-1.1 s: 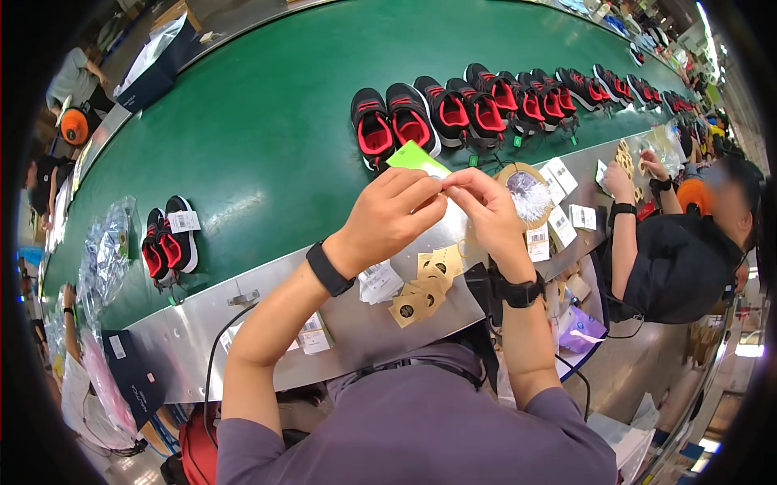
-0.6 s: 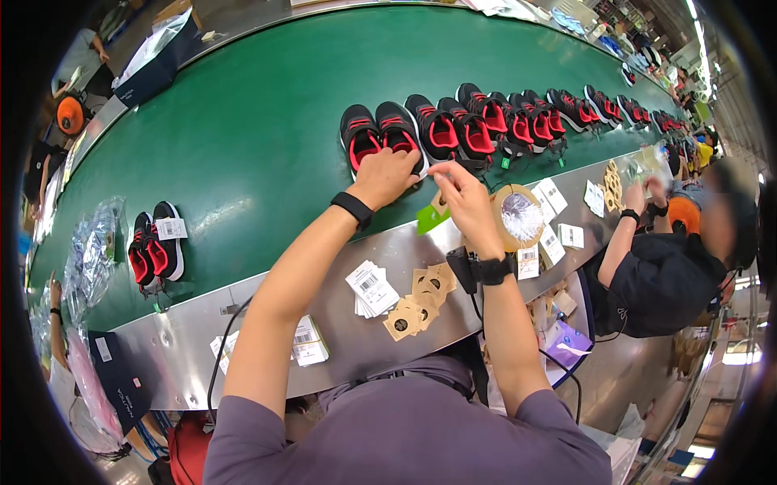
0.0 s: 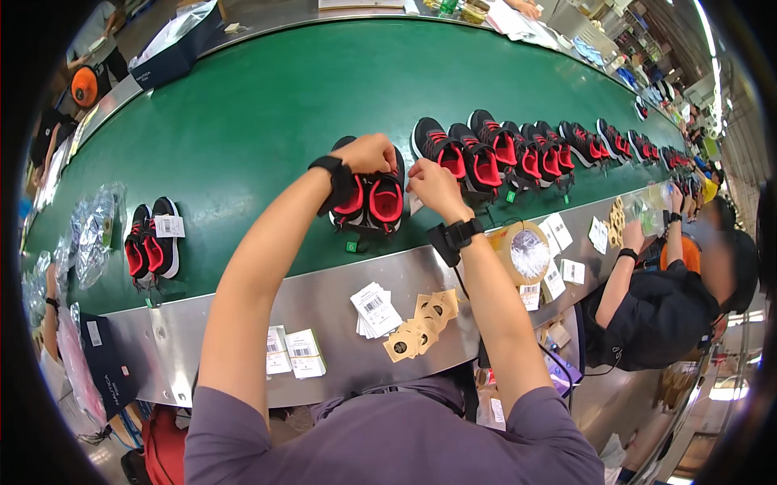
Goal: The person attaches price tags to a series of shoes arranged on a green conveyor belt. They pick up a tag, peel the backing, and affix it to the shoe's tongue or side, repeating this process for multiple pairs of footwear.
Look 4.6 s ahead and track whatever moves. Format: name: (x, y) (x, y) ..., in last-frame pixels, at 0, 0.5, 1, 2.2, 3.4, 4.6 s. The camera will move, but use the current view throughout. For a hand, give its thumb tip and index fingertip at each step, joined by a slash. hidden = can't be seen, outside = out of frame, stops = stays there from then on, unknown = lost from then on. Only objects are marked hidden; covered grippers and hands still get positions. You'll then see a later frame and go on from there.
pair of black and red sneakers: (368, 188) (358, 191) (353, 193) (329, 196) (313, 205) (313, 205)
bunch of green, white and brown hang tags: (415, 202) (404, 204) hidden hidden (345, 194) (345, 194)
left hand: (384, 170)/(389, 169) (380, 172)/(382, 170) (373, 163)/(375, 158) (361, 173)/(362, 152) (372, 297)/(351, 301) (466, 294)/(471, 283)
right hand: (415, 182)/(414, 177) (398, 177)/(396, 173) (396, 157)/(403, 156) (370, 165)/(372, 158) (411, 331)/(419, 315) (502, 299)/(503, 294)

